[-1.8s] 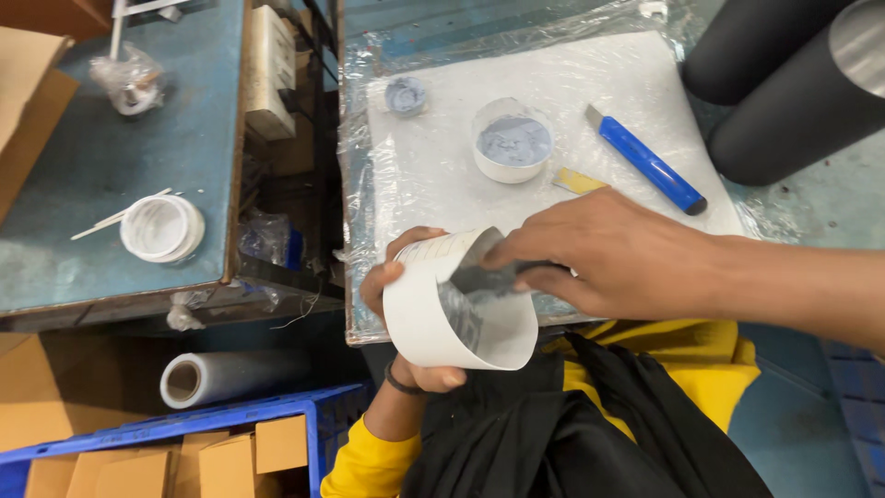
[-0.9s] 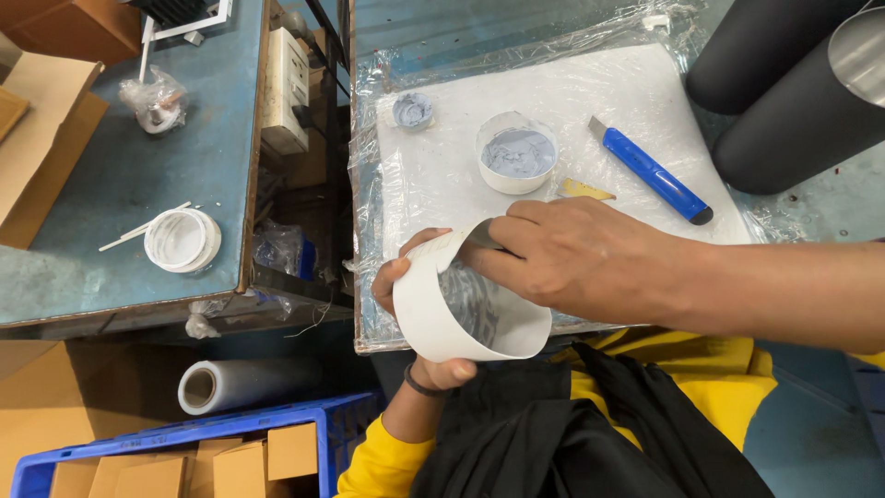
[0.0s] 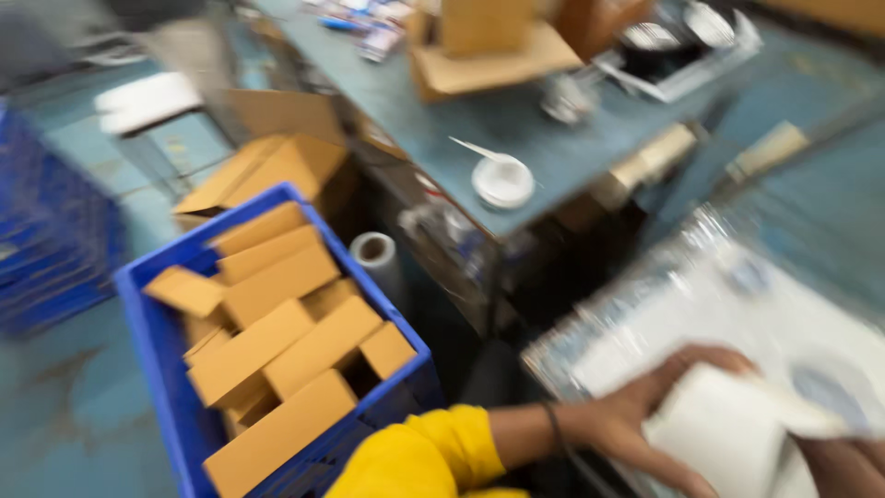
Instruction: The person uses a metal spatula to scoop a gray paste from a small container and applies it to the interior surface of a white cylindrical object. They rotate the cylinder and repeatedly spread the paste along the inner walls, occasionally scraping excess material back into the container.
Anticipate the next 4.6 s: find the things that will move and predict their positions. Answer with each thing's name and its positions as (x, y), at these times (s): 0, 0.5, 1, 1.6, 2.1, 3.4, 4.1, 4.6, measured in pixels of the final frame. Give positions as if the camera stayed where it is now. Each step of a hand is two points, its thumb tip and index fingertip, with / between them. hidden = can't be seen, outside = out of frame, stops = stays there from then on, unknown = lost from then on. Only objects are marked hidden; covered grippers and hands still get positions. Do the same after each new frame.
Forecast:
white cylindrical container with label: (733, 436) (638, 412) (656, 408) (649, 402) (650, 399) (632, 386) (622, 419) (597, 412)
flat metal scraper blade: (753, 417) (745, 428) (754, 428) hidden hidden (730, 383) (711, 426) (672, 407)
left hand: (695, 497)/(712, 381) (665, 493)/(684, 355) (649, 492)/(703, 344) (643, 466)/(686, 332) (643, 461)/(684, 333) (630, 439)/(660, 322) (627, 490)/(655, 370) (578, 421)/(622, 358)
right hand: (755, 466)/(753, 446) (750, 466)/(765, 451) (773, 475)/(766, 425) (785, 454)/(770, 400) (769, 454)/(742, 394) (752, 430)/(739, 382) (723, 466)/(729, 405) (728, 485)/(680, 401)

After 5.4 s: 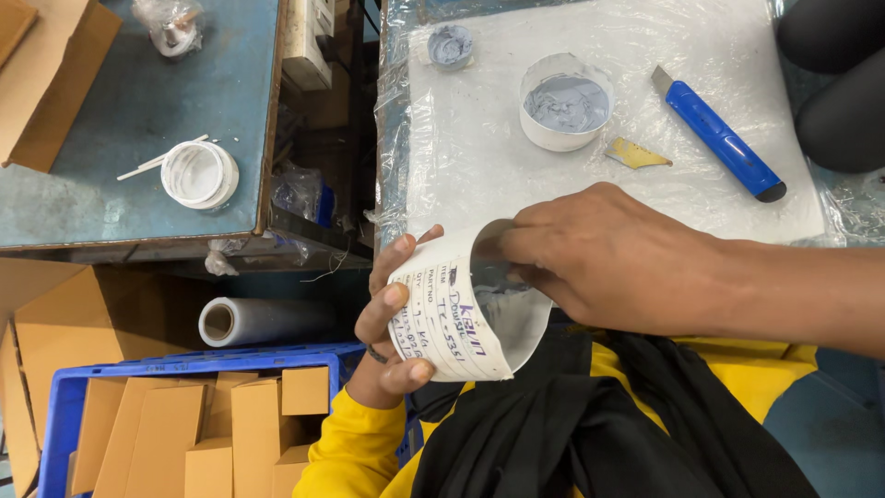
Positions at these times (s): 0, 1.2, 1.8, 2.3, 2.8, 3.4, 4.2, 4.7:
white cylindrical container with label: (466, 303) (448, 254) (464, 180) (427, 229) stops
flat metal scraper blade: (492, 273) (522, 249) (514, 23) (502, 33) (509, 30) (525, 14) outside outside
left hand: (455, 370)/(423, 365) (431, 314)/(409, 250) (482, 223)/(415, 158) (467, 69)/(456, 58) (420, 77)/(419, 76) (418, 75)/(409, 84) (595, 56)/(586, 42) (427, 104)/(408, 78)
right hand: (533, 282)/(487, 252) (512, 276)/(486, 248) (521, 26)/(525, 14) (504, 18)/(519, 7) (511, 7)/outside outside outside outside

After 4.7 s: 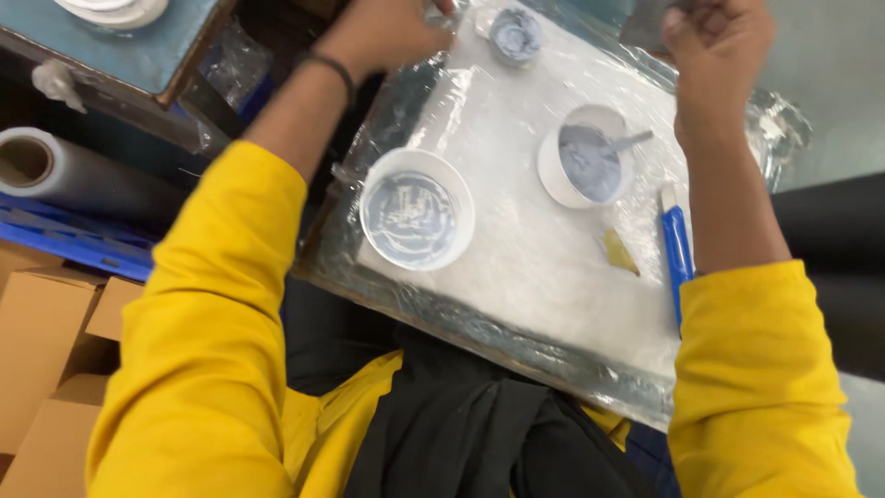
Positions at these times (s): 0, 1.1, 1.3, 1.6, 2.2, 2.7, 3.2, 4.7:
flat metal scraper blade: (650, 24) outside outside (509, 7) (484, 6) (471, 10) (453, 7) (441, 12)
left hand: (458, 54)/(452, 9) (496, 33)/(508, 15) (489, 26)/(501, 14) (493, 22)/outside (471, 54)/(486, 10) (463, 58)/(478, 20) (448, 63)/(479, 38) (420, 46)/(442, 20)
right hand: (672, 17)/(689, 10) (525, 11)/(519, 10) (521, 13)/(514, 16) (533, 10)/outside (590, 12)/outside (598, 11)/outside (593, 21)/outside (602, 6)/outside

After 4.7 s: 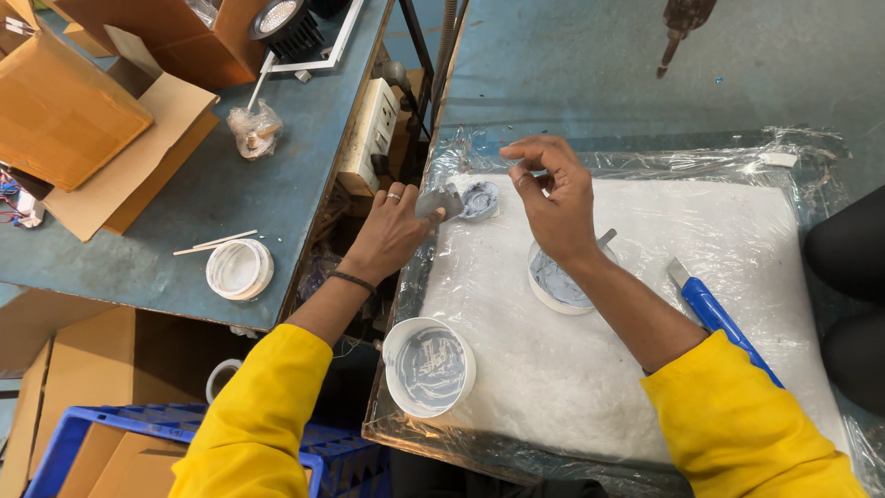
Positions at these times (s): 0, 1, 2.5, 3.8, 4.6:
flat metal scraper blade: (437, 205) (415, 195) (444, 196) (419, 172) (433, 202)
left hand: (430, 231)/(441, 208) (406, 216)/(423, 201) (433, 219)/(448, 199) (413, 191)/(428, 176) (423, 197)/(429, 202)

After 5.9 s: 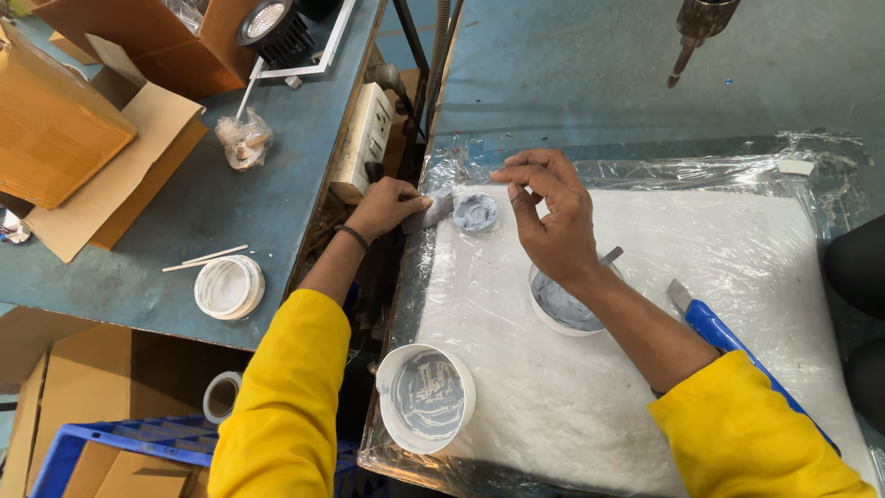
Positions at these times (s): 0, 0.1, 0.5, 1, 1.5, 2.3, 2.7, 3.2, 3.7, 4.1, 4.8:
white cylindrical container with label: (426, 398) (426, 398) (426, 398) (426, 398) (426, 398) (426, 398) (426, 398) (426, 398) (426, 398) (426, 398) (408, 384)
flat metal scraper blade: (429, 212) (428, 209) (400, 288) (359, 299) (400, 264) (438, 223) (424, 222) (422, 352) (429, 369) (468, 382) (550, 354)
left hand: (428, 204)/(421, 203) (424, 200)/(418, 201) (373, 291)/(375, 285) (364, 322)/(357, 317) (394, 278)/(395, 283) (431, 224)/(415, 224) (418, 224)/(403, 225) (399, 366)/(392, 384) (443, 406)/(434, 415) (483, 427)/(462, 441) (455, 440)/(345, 357)
right hand: (511, 185)/(495, 178) (512, 186)/(496, 178) (503, 185)/(488, 179) (503, 200)/(487, 194) (512, 202)/(497, 195) (517, 195)/(503, 188) (514, 195)/(499, 188) (517, 199)/(506, 185) (506, 374)/(490, 348) (501, 411)/(488, 407) (561, 369)/(558, 351)

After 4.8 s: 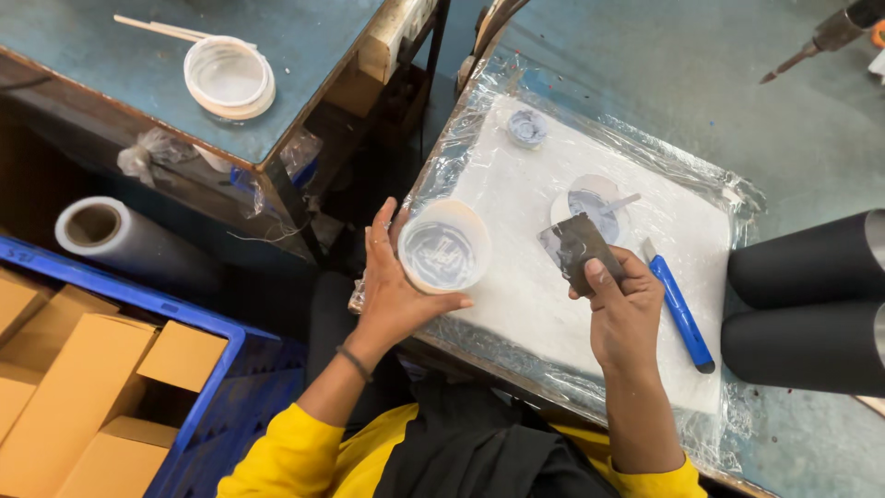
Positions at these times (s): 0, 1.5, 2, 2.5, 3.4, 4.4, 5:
white cylindrical container with label: (444, 248) (504, 235) (522, 238) (524, 235) (532, 257) (528, 276) (528, 274)
flat metal scraper blade: (585, 252) (510, 205) (522, 212) (526, 211) (528, 227) (536, 254) (536, 250)
left hand: (469, 306)/(388, 204) (498, 278)/(504, 188) (514, 279)/(526, 194) (513, 277)/(528, 189) (514, 293)/(538, 210) (507, 304)/(531, 249) (510, 301)/(532, 249)
right hand: (595, 262)/(588, 253) (527, 220)/(509, 205) (540, 232)/(530, 214) (548, 229)/(531, 213) (549, 250)/(537, 237) (555, 276)/(543, 260) (549, 278)/(540, 260)

